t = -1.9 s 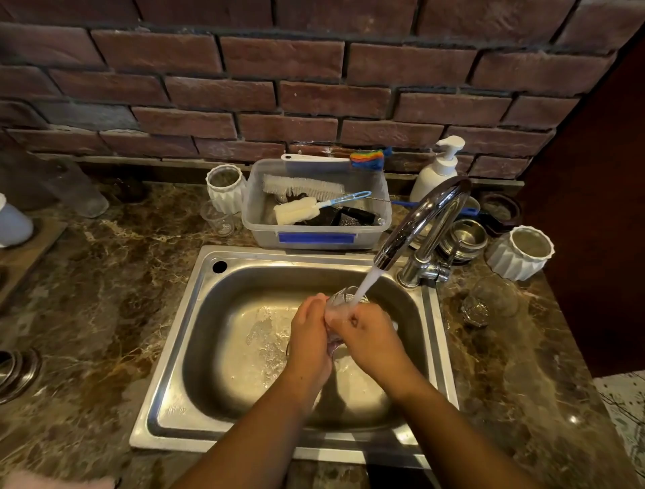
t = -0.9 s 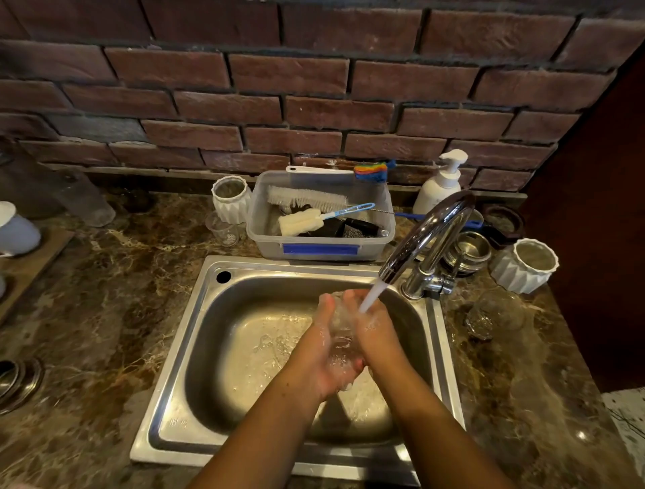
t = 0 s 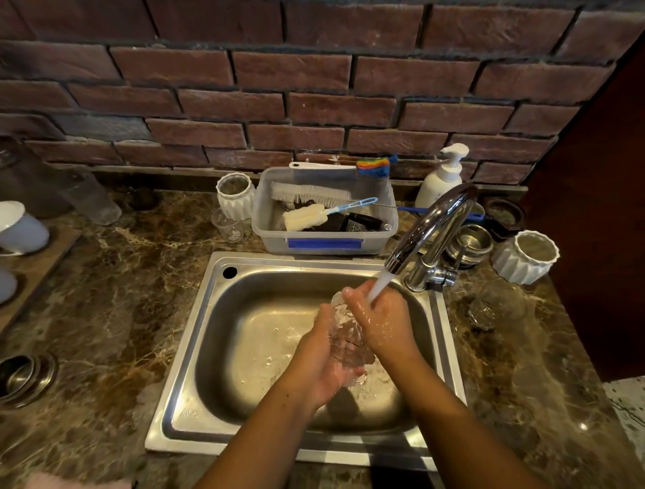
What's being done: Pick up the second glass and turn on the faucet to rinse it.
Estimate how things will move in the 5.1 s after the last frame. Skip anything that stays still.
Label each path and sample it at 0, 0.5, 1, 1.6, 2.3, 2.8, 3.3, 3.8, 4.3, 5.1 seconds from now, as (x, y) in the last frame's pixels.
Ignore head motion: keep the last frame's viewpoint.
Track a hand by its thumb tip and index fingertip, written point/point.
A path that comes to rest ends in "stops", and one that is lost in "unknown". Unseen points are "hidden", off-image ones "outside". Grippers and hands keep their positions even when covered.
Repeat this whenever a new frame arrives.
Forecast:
clear drinking glass: (348, 331) (347, 323) (347, 317) (348, 317) (353, 325) (350, 314) (352, 316) (355, 329) (352, 366) (369, 376)
left hand: (331, 303)/(362, 322) (329, 301)/(360, 309) (340, 293)/(360, 303) (337, 293)/(361, 301) (337, 300)/(363, 304) (336, 296)/(366, 302) (341, 295)/(366, 303) (335, 312)/(363, 321) (329, 348)/(362, 357) (369, 362)/(361, 352)
right hand: (343, 288)/(351, 303) (340, 294)/(343, 293) (345, 288)/(346, 290) (342, 292)/(347, 289) (349, 288)/(349, 299) (346, 291)/(350, 288) (356, 278)/(355, 290) (353, 285)/(352, 295) (342, 327)/(348, 336) (344, 343)/(352, 353)

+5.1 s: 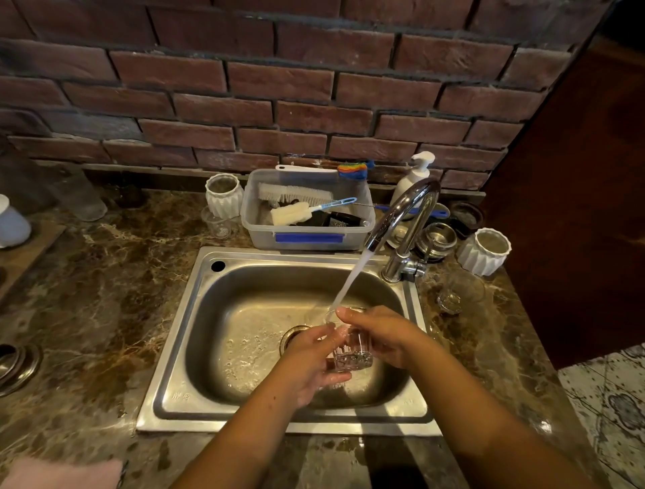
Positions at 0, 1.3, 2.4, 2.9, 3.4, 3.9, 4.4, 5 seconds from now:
clear drinking glass: (352, 345) (331, 293) (341, 342) (341, 362) (369, 373) (449, 363) (499, 337) (495, 329)
left hand: (352, 330)/(345, 327) (311, 286)/(322, 292) (321, 323)/(337, 324) (326, 332)/(334, 345) (343, 350)/(355, 363) (389, 416)/(370, 405) (395, 428)/(367, 415) (395, 429)/(369, 421)
right hand: (331, 314)/(336, 330) (322, 319)/(335, 280) (336, 318)/(325, 331) (332, 329)/(327, 346) (348, 349)/(359, 349) (411, 366)/(435, 341) (461, 357)/(476, 315) (459, 348)/(469, 305)

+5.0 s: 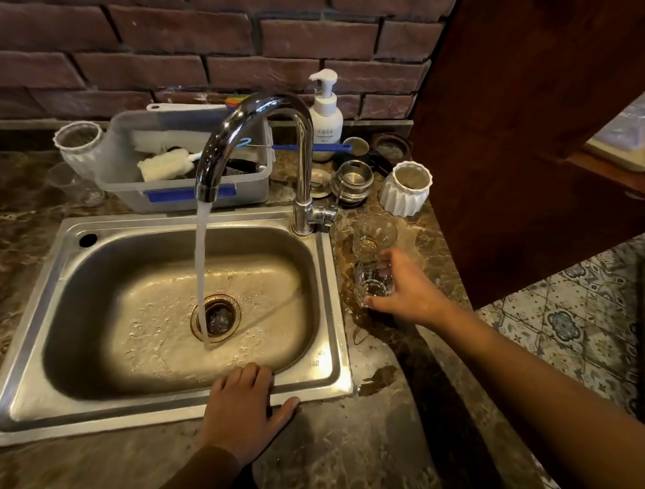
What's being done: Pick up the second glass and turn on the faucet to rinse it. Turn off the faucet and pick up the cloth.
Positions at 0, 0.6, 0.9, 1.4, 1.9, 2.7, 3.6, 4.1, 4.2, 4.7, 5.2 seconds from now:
left hand: (295, 396)/(271, 390) (295, 397)/(270, 393) (296, 396)/(271, 390) (295, 400)/(269, 394) (297, 406)/(268, 396) (297, 400)/(275, 366) (296, 396)/(271, 380) (267, 401)/(260, 366) (256, 412)/(250, 375) outside outside
right hand: (361, 302)/(377, 253) (376, 310)/(362, 258) (379, 315)/(361, 262) (348, 248)/(352, 210) (320, 196)/(339, 190) (326, 212)/(341, 182) (308, 225)/(331, 196) (269, 353)/(280, 312) (263, 380)/(269, 337) outside/(61, 483) outside

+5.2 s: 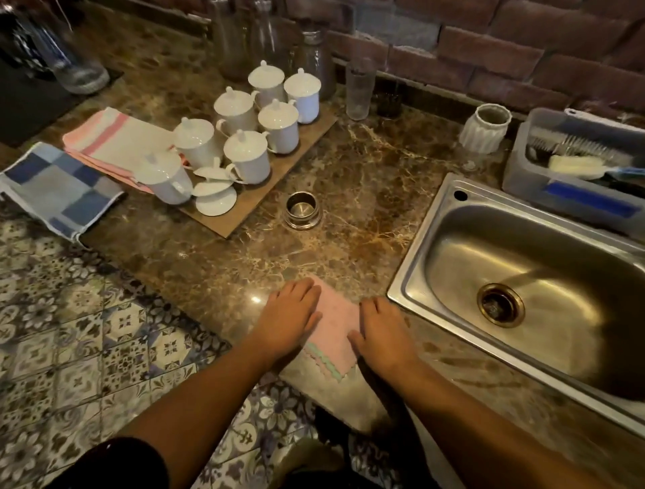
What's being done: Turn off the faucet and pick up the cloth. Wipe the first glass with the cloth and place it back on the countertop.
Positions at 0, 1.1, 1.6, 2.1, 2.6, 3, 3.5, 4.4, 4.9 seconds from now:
pink cloth: (331, 325) (417, 278) (623, 296) (622, 391) outside outside outside outside outside
left hand: (320, 311)/(316, 292) (434, 228)/(430, 230) outside outside outside outside outside outside outside
right hand: (348, 329)/(360, 305) (477, 297)/(481, 284) outside outside outside outside outside outside unknown

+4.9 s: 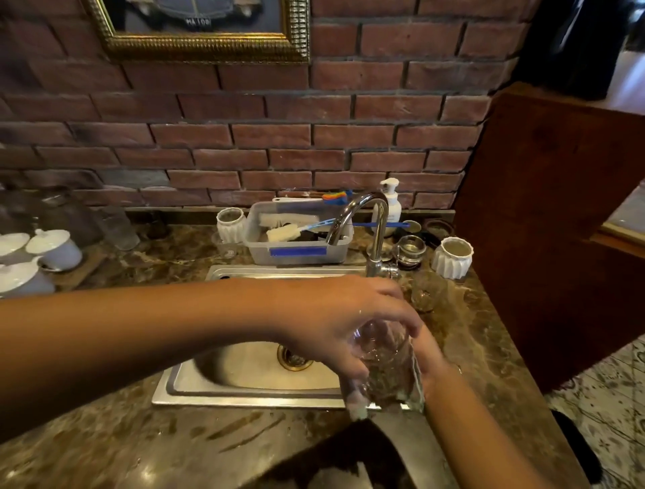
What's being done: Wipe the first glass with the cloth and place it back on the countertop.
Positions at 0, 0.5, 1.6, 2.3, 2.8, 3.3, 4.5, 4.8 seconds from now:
clear drinking glass: (383, 355) (356, 298) (347, 282) (348, 367) (339, 309) (345, 364) (286, 348) (262, 340)
pink cloth: (435, 316) (385, 321) (390, 289) (374, 313) (363, 329) (337, 414) (291, 302) (277, 308)
left hand: (372, 371)/(421, 325) (351, 316)/(372, 265) (355, 299)/(364, 253) (334, 380)/(393, 342) (342, 325)/(352, 265) (320, 377)/(380, 331) (283, 344)/(282, 298) (255, 305)/(263, 294)

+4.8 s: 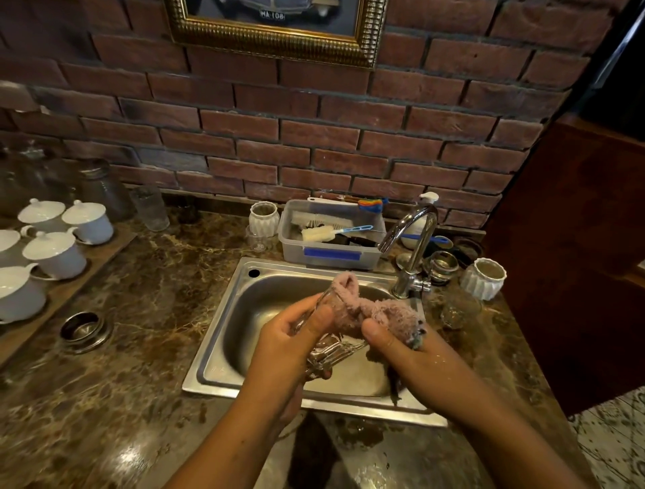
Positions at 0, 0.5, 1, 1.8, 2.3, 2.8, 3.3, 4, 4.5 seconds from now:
clear drinking glass: (331, 343) (341, 331) (368, 327) (365, 330) (372, 338) (367, 337) (346, 342) (350, 391) (331, 371)
pink cloth: (375, 315) (368, 333) (391, 348) (401, 351) (409, 352) (390, 365) (369, 366) (384, 371) (387, 319)
left hand: (346, 309)/(338, 297) (332, 296)/(341, 305) (340, 288)/(362, 300) (341, 286)/(360, 303) (355, 312)/(369, 307) (335, 289)/(361, 301) (340, 300)/(358, 309) (366, 375)/(382, 371) (358, 375)/(338, 333)
right hand: (361, 315)/(340, 316) (338, 341)/(330, 333) (351, 353)/(336, 340) unknown

